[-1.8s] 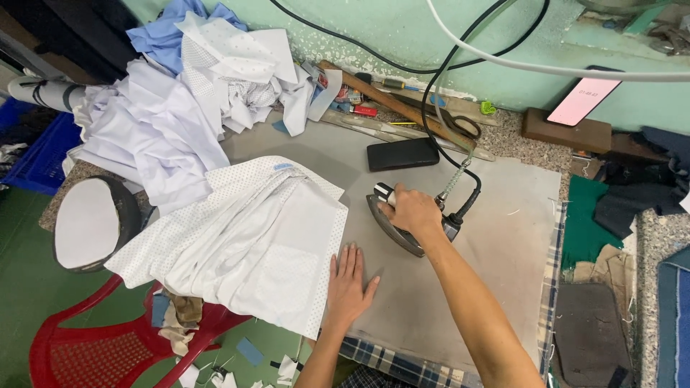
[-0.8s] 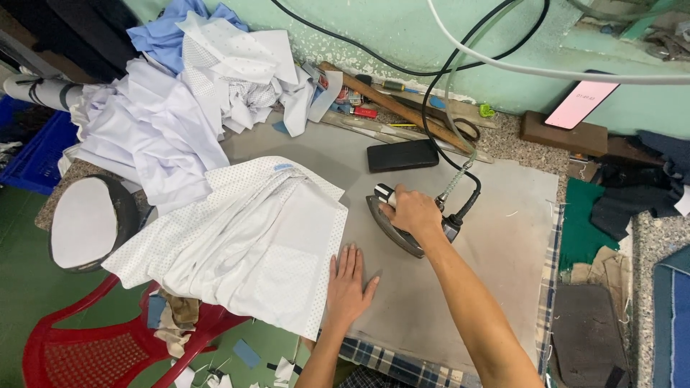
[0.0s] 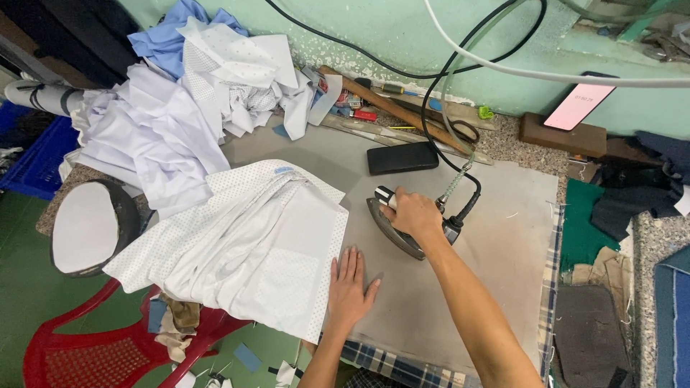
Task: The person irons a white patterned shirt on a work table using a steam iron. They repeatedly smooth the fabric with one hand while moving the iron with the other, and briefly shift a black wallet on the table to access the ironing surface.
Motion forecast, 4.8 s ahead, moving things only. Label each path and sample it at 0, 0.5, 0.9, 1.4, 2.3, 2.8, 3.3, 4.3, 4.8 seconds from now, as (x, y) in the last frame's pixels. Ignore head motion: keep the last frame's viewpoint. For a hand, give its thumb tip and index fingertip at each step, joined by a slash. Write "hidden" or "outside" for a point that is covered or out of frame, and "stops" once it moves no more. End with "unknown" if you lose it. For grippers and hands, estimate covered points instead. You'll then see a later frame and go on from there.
steam iron: (401, 226) (400, 226) (399, 226) (390, 228) (358, 303) (388, 296) (392, 289) (391, 290) (455, 316)
right hand: (383, 206)/(402, 204) (383, 206)/(402, 203) (381, 207)/(403, 201) (384, 208)/(400, 204) (370, 279)/(386, 288) (399, 282)/(411, 291) (401, 264)/(414, 282) (402, 268)/(414, 284) (462, 294)/(484, 312)

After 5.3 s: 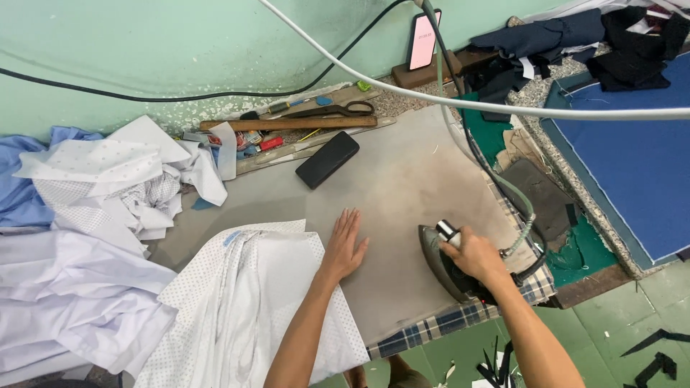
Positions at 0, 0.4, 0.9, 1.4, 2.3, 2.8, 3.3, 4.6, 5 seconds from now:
steam iron: (453, 263) (370, 278) (355, 272) (406, 330) (540, 198) (535, 191) (535, 191) (536, 202) (545, 198)
black rectangular wallet: (327, 160) (327, 160) (327, 160) (327, 160) (327, 160) (325, 161) (338, 193) (374, 201) (353, 173)
left hand: (368, 240)/(358, 215) (315, 306)/(293, 283) (309, 311)/(285, 289) (312, 309)/(289, 288) (310, 306)/(291, 286) (330, 288)/(304, 273) (329, 286)/(303, 272) (383, 226)/(368, 202) (369, 231)/(343, 214)
right hand: (440, 247)/(459, 240) (359, 263)/(370, 255) (348, 241)/(363, 241) (403, 306)/(415, 296) (537, 185)/(557, 176) (350, 170)/(328, 156) (335, 209)/(322, 178) (539, 192)/(555, 184) (538, 183)/(556, 178)

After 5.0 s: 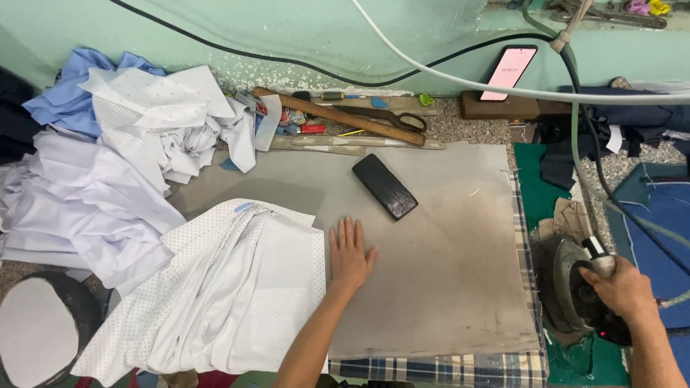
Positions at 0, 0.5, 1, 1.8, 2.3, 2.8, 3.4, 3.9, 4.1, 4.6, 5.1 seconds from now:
steam iron: (582, 287) (411, 276) (388, 338) outside (446, 380) (416, 350) (369, 369) (367, 368) (368, 367) outside (371, 372)
left hand: (378, 250)/(359, 223) (351, 308)/(345, 284) (325, 301)/(313, 274) (326, 304)/(311, 274) (324, 303)/(311, 277) (322, 302)/(310, 276) (321, 302)/(310, 277) (321, 309)/(308, 281) (314, 324)/(302, 293) (310, 329)/(298, 297) (311, 329)/(298, 297)
right hand: (580, 269)/(604, 271) (401, 259)/(415, 247) (383, 332)/(399, 323) outside (467, 387)/outside (448, 360)/(441, 338) (359, 374)/(375, 362) (359, 357)/(385, 349) (363, 358)/(386, 359) (371, 385)/(393, 385) (371, 371)/(392, 373)

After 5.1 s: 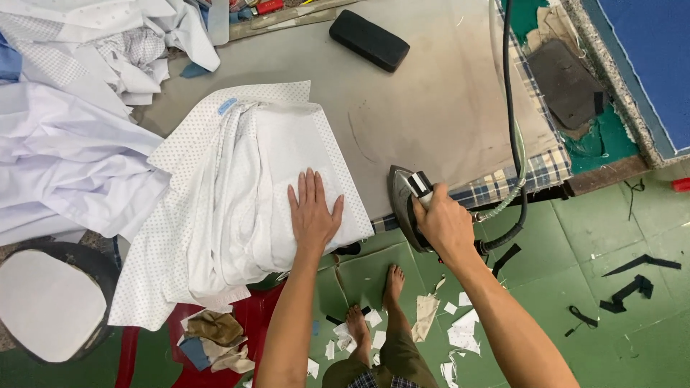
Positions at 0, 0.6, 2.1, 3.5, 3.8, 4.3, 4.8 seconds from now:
steam iron: (415, 209) (422, 221) (426, 223) (478, 199) (431, 110) (394, 81) (394, 83)
left hand: (342, 195)/(318, 173) (343, 195)/(318, 173) (344, 195)/(318, 172) (340, 194)/(315, 169) (339, 196)/(316, 169) (401, 142)/(376, 116) (415, 158)/(391, 139)
right hand: (417, 203)/(436, 201) (422, 219)/(443, 217) (426, 222)/(446, 218) (466, 186)/(484, 180) (414, 101)/(430, 96) (371, 59)/(389, 58) (371, 55)/(391, 58)

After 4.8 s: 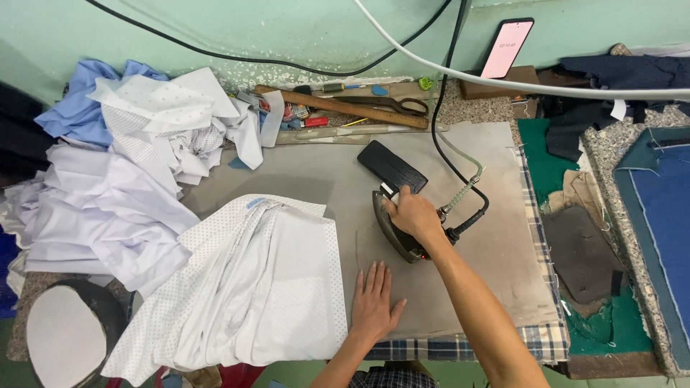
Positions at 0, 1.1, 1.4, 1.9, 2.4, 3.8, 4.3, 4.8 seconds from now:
steam iron: (400, 225) (410, 315) (445, 365) (456, 288) (401, 282) (387, 256) (360, 220) (360, 248)
white patterned shirt: (246, 289) (246, 289) (246, 289) (246, 289) (245, 290) (269, 270) stops
left hand: (406, 298)/(389, 269) (352, 336)/(351, 349) (382, 285)/(375, 258) (418, 369)/(427, 345) (323, 338)/(335, 330) (323, 211)/(324, 192) stops
right hand: (383, 198)/(403, 200) (388, 317)/(403, 306) (430, 369)/(443, 352) (444, 271)/(465, 266) (378, 271)/(391, 252) (380, 249)/(394, 230) (351, 200)/(369, 193) (357, 235)/(371, 238)

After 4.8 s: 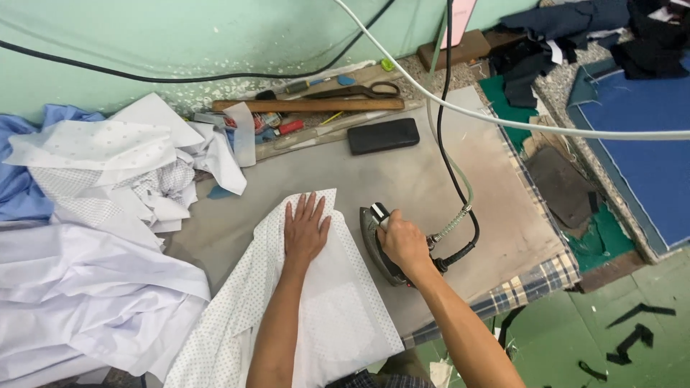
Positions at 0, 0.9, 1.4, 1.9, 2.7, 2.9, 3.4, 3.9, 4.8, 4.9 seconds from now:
steam iron: (386, 244) (402, 287) (391, 265) (386, 252) (386, 251) (386, 251) (386, 251) (387, 250) (406, 216) (413, 212)
left hand: (331, 216)/(325, 199) (331, 216)/(324, 199) (328, 215)/(326, 199) (328, 215)/(324, 198) (329, 215)/(320, 196) (329, 215)/(320, 196) (329, 215)/(321, 196) (329, 215)/(320, 196) (352, 211)/(332, 196) (378, 218)/(355, 203)
right hand: (379, 232)/(393, 230) (398, 279)/(414, 277) (386, 254)/(403, 252) (382, 241)/(398, 241) (380, 238)/(396, 237) (381, 238)/(396, 238) (379, 236)/(396, 235) (378, 238)/(394, 235) (393, 203)/(402, 200) (401, 198)/(409, 195)

